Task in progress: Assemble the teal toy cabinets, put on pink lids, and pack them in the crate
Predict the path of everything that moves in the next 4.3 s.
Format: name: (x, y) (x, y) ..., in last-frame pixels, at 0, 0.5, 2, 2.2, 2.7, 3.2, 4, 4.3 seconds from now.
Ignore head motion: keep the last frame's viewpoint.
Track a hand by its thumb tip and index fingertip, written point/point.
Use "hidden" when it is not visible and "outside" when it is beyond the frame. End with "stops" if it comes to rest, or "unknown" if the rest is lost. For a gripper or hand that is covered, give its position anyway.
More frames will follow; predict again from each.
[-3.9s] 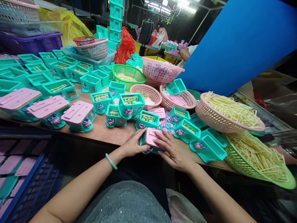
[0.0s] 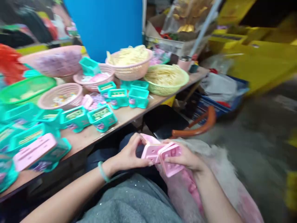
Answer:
teal toy cabinet: (102, 118) (102, 118) (101, 123) (101, 123) (102, 125) (101, 125) (93, 141) outside
pink lid: hidden hidden (96, 114) (96, 116) (96, 119) (96, 119) (87, 135) outside
bunch of pink lids: (162, 156) (109, 154) (104, 157) stops
left hand: (153, 164)/(145, 149) (93, 159)/(88, 172) (80, 122)/(85, 118) (85, 123)/(89, 118) (88, 122)/(90, 115) (87, 125)/(89, 117) (100, 154)/(62, 131) outside
right hand: (163, 161)/(159, 146) (101, 156)/(103, 147) (103, 119)/(93, 110) (104, 122)/(91, 113) (108, 125)/(91, 115) (109, 125)/(92, 113) (94, 142)/(87, 130) (44, 162)/(26, 159)

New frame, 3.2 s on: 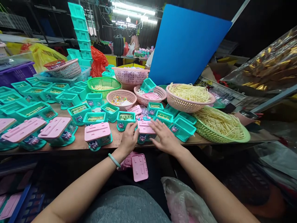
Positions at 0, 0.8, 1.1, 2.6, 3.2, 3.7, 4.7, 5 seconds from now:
teal toy cabinet: (145, 134) (142, 146) (60, 160) (77, 136) stops
teal toy cabinet: (126, 120) (126, 120) (126, 120) (134, 133) (134, 132) (134, 132) (133, 132) (134, 134)
pink lid: (146, 127) (144, 139) (50, 154) (74, 132) stops
pink lid: (140, 167) (140, 167) (140, 167) (140, 167) (149, 161) (138, 153) (138, 122) (136, 130)
left hand: (139, 128)/(141, 123) (144, 161)/(129, 126) (62, 167)/(24, 150) (121, 151)/(125, 145) (133, 160)/(135, 151) (130, 145)/(130, 142) (124, 140)/(125, 128) (125, 140)/(126, 129)
right hand: (152, 137)/(147, 122) (145, 148)/(145, 136) (107, 141)/(101, 133) (138, 137)/(138, 124) (148, 166)/(145, 157) (150, 147)/(148, 144) (145, 126)/(135, 115) (136, 136)/(131, 124)

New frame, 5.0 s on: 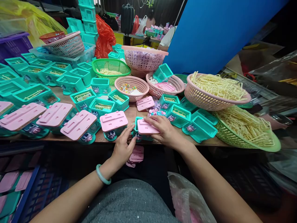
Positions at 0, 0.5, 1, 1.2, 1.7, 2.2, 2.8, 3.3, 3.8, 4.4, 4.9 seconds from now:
teal toy cabinet with pink lid: (114, 125) (114, 125) (114, 125) (114, 125) (116, 125) (106, 119) (111, 120) stops
teal toy cabinet: (145, 131) (144, 131) (144, 132) (143, 132) (144, 131) (144, 131) (140, 116) (137, 114) stops
teal toy cabinet: (119, 100) (119, 100) (119, 100) (119, 100) (122, 102) (132, 103) (156, 136) (150, 131) (151, 131) (149, 132) (152, 133)
pink lid: (148, 126) (144, 126) (144, 126) (144, 126) (146, 127) (146, 127) (142, 112) (137, 109) stops
pink lid: hidden hidden hidden (136, 154) (136, 154) (136, 154) (136, 154) (135, 155) (149, 166) (163, 129) (155, 127)
left hand: (135, 136)/(136, 124) (135, 136)/(138, 125) (131, 137)/(137, 125) (106, 113)/(110, 106) (119, 129)/(117, 117) (126, 121)/(126, 116) (142, 120)/(144, 113) (143, 140)/(137, 123) (153, 185)/(154, 157) (148, 137)/(145, 132) (143, 136)/(144, 121)
right hand: (148, 133)/(143, 119) (142, 138)/(141, 120) (143, 143)/(140, 120) (138, 124)/(135, 110) (125, 110)/(125, 108) (139, 100)/(142, 100) (169, 139)/(169, 138) (137, 166)/(137, 157) (159, 152)/(143, 162) (162, 140)/(162, 130) (157, 136)/(150, 126)

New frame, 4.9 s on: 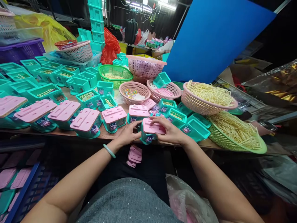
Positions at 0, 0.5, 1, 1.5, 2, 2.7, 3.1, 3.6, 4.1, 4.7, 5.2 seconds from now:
teal toy cabinet: (109, 102) (109, 102) (109, 102) (109, 102) (109, 102) (109, 102) (109, 102) (109, 102) (110, 100) (124, 151) (138, 204)
pink lid: (135, 154) (135, 154) (135, 154) (135, 154) (135, 154) (136, 162) (183, 144) (168, 139) (155, 135) (156, 141) (143, 185)
left hand: (143, 134)/(145, 121) (147, 139)/(147, 125) (145, 139)/(146, 124) (147, 127)/(148, 118) (146, 129)/(146, 121) (148, 137)/(155, 131) (168, 111)/(175, 107) (102, 99)/(114, 95) (103, 102)/(113, 93) (123, 144)/(124, 130) (138, 209)/(146, 169)
right hand: (155, 134)/(150, 125) (157, 135)/(149, 124) (158, 133)/(150, 122) (159, 140)/(147, 126) (157, 139)/(153, 121) (137, 172)/(135, 155) (195, 146)/(173, 139) unknown

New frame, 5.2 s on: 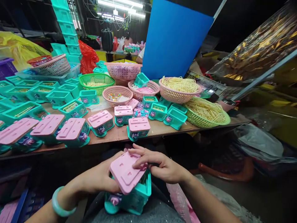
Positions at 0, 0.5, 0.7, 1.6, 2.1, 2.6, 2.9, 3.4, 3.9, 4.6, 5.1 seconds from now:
teal toy cabinet: (129, 189) (132, 185) (137, 186) (136, 189) (134, 193) (135, 185) (133, 175) (137, 170) (109, 146) (109, 148) (95, 106)
pink lid: (129, 170) (140, 158) (134, 154) (139, 168) (138, 178) (136, 167) (135, 167) (141, 182) (107, 139) (113, 149) (98, 101)
pink lid: (128, 155) (128, 155) (128, 155) (128, 155) (128, 155) (128, 155) (128, 155) (128, 155) (128, 155) (134, 168) (113, 148)
left hand: (128, 192)/(134, 160) (133, 190)/(138, 156) (136, 201)/(140, 161) (128, 196)/(140, 166) (131, 203)/(141, 166) (129, 197)/(131, 158) (120, 158)/(130, 156) (131, 191)/(126, 150) (98, 138)/(103, 135) (102, 150)/(104, 143) (92, 96)/(92, 98)
right hand: (145, 171)/(134, 172) (141, 171)/(139, 170) (137, 157)/(139, 153) (138, 176)/(128, 163) (139, 201)/(125, 171) (146, 181)/(136, 156) (138, 194)/(139, 152) (143, 180)/(142, 148) (148, 133)/(148, 126) (129, 168)/(129, 150) (111, 164)/(112, 131)

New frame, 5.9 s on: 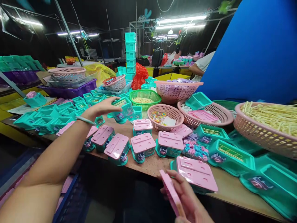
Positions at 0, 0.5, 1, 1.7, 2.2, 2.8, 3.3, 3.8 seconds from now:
teal toy cabinet: (193, 177) (193, 177) (193, 177) (193, 177) (193, 177) (191, 177) (134, 197) (73, 218)
teal toy cabinet: (122, 110) outside outside outside outside outside outside outside
pink lid: (197, 173) (197, 173) (197, 173) (197, 173) (197, 173) (192, 170) (131, 187) (69, 204)
pink lid: (172, 193) outside outside outside outside (171, 221) outside outside
left hand: (122, 111)/(121, 99) outside/(172, 206) outside/(165, 204) (162, 214)/(162, 195) (161, 207)/(168, 206) (168, 222)/(170, 202) outside/(153, 206) outside
right hand: (180, 220)/(165, 173) outside/(180, 202) outside/(174, 204) outside/(161, 212) outside/(167, 219) (201, 188)/(195, 168) unknown

